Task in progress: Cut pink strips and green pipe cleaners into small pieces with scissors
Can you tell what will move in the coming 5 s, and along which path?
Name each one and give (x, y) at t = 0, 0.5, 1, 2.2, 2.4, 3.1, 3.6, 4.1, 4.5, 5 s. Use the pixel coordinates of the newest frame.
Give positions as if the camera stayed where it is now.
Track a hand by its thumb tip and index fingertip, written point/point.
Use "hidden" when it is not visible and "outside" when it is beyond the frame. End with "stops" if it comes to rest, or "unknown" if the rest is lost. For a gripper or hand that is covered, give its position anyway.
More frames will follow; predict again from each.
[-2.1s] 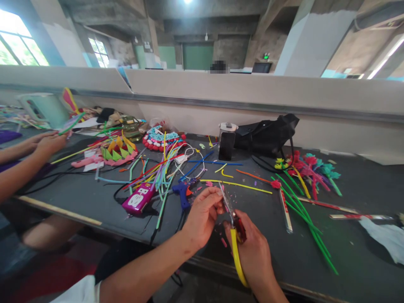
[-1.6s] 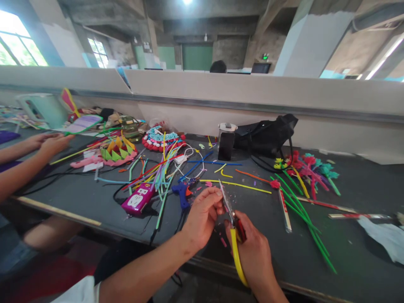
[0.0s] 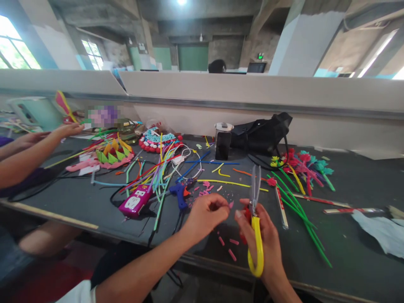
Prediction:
yellow and red handled scissors: (254, 212) (229, 223) (229, 224) (230, 223) (243, 217) (265, 223) (263, 219) (240, 221) (229, 221) (231, 223)
short pink strip: (230, 205) (215, 188) (216, 188) (217, 188) (216, 189) hidden hidden hidden hidden hidden
short pink strip: (234, 242) (234, 242) (234, 242) (234, 242) (234, 242) (234, 242) (227, 217) (219, 189) (215, 185) (218, 187)
left hand: (230, 210)/(230, 213) (218, 192)/(216, 194) (218, 192)/(217, 196) (218, 193)/(217, 196) (216, 191)/(215, 193) (226, 213)/(228, 214) (234, 242)/(232, 240) (220, 189)/(220, 193) (216, 186)/(217, 192) (221, 188)/(220, 195)
right hand: (239, 214)/(242, 203) (226, 224)/(227, 211) (228, 226)/(226, 214) (227, 226)/(225, 219) (234, 217)/(235, 212) (250, 224)/(255, 211) (252, 222)/(257, 209) (237, 222)/(238, 206) (230, 226)/(229, 209) (233, 229)/(230, 211)

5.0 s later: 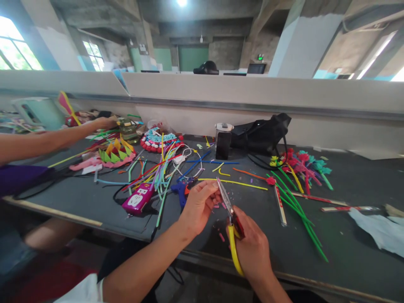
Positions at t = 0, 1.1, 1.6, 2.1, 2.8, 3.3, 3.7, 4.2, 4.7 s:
yellow and red handled scissors: (230, 219) (226, 221) (224, 221) (249, 204) (251, 205) (241, 214) (228, 222) stops
short pink strip: (218, 183) (215, 183) (214, 183) (230, 208) (224, 196) (219, 186) stops
left hand: (221, 184)/(220, 191) (216, 184)/(217, 191) (215, 184)/(217, 188) (227, 209)/(228, 210) (231, 219)/(231, 221) (220, 190)/(219, 197) (218, 187)/(217, 194) stops
right hand: (232, 224)/(230, 208) (227, 226)/(225, 210) (224, 225)/(221, 213) (236, 205)/(239, 196) (237, 209)/(241, 200) (230, 214)/(232, 208) (221, 222)/(222, 216) (221, 223)/(221, 221) (221, 222)/(221, 222)

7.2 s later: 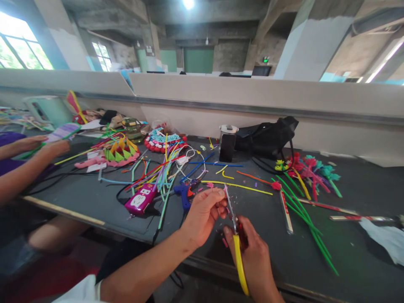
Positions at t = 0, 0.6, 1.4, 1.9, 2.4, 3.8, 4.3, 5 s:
yellow and red handled scissors: (235, 230) (235, 232) (234, 231) (239, 226) hidden (273, 218) (270, 218) (269, 216)
short pink strip: (226, 191) (226, 191) (226, 191) (232, 197) (217, 204) hidden hidden hidden
short yellow pipe cleaner: (222, 169) (222, 169) (222, 169) (222, 169) (222, 169) hidden (234, 169) (216, 143)
left hand: (226, 193)/(225, 200) (226, 193)/(225, 202) (226, 194)/(225, 202) (231, 200)/(230, 206) (215, 199)/(214, 202) (224, 176)/(226, 176) (229, 178)/(229, 176) (211, 151)/(212, 151)

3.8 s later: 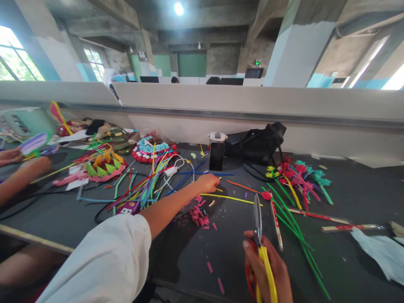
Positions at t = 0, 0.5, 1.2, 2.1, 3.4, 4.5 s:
long yellow pipe cleaner: (230, 198) (230, 198) (230, 198) (226, 193) (168, 182) (168, 182)
short yellow pipe cleaner: hidden (223, 182) (204, 155) hidden hidden hidden
left hand: (214, 188)/(215, 188) (219, 190)/(219, 188) (199, 162)/(201, 162) (200, 185)/(200, 187) (200, 203)/(203, 200) (215, 234)/(220, 216)

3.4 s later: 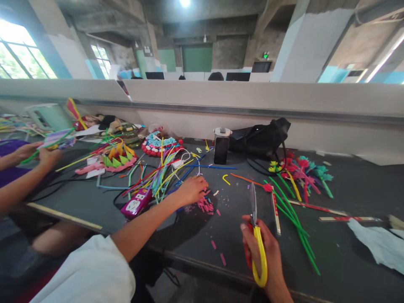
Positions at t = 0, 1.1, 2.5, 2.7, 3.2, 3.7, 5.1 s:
yellow and red handled scissors: (255, 223) (258, 224) (247, 226) (247, 226) (245, 227) (247, 227) (238, 227)
blue hot glue gun: (176, 194) (176, 194) (175, 210) (180, 210) (179, 213) (178, 212) (143, 195)
left hand: (205, 191)/(208, 189) (218, 217)/(222, 203) (166, 204)/(165, 199) (179, 199)/(173, 195) (177, 196)/(174, 191) (176, 195)/(175, 194) (135, 200)/(139, 185)
right hand: (242, 224)/(244, 219) (244, 224)/(246, 220) (236, 230)/(239, 222) (235, 230)/(239, 222) (236, 230)/(238, 222) (237, 231)/(238, 222) (230, 234)/(233, 224)

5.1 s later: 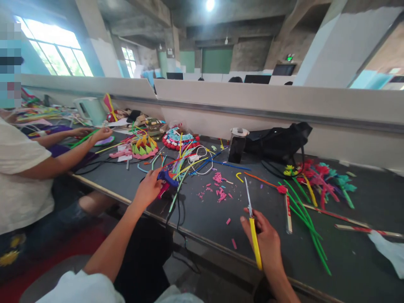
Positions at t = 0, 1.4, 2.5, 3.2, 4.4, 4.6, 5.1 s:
yellow and red handled scissors: (251, 214) (267, 213) (260, 201) (230, 209) (228, 214) (227, 214) (246, 209)
short pink strip: (228, 221) (228, 221) hidden (217, 185) (217, 183) (217, 183) (228, 207)
left hand: (161, 180)/(163, 169) (166, 189)/(166, 174) (226, 219)/(225, 216) (214, 183)/(214, 184) (217, 186)/(215, 186) (217, 187)/(215, 187) (225, 211)/(228, 211)
right hand: (243, 218)/(245, 212) (257, 217)/(258, 211) (248, 201)/(251, 196) (225, 209)/(229, 201) (225, 214)/(225, 208) (224, 214)/(224, 208) (232, 208)/(238, 200)

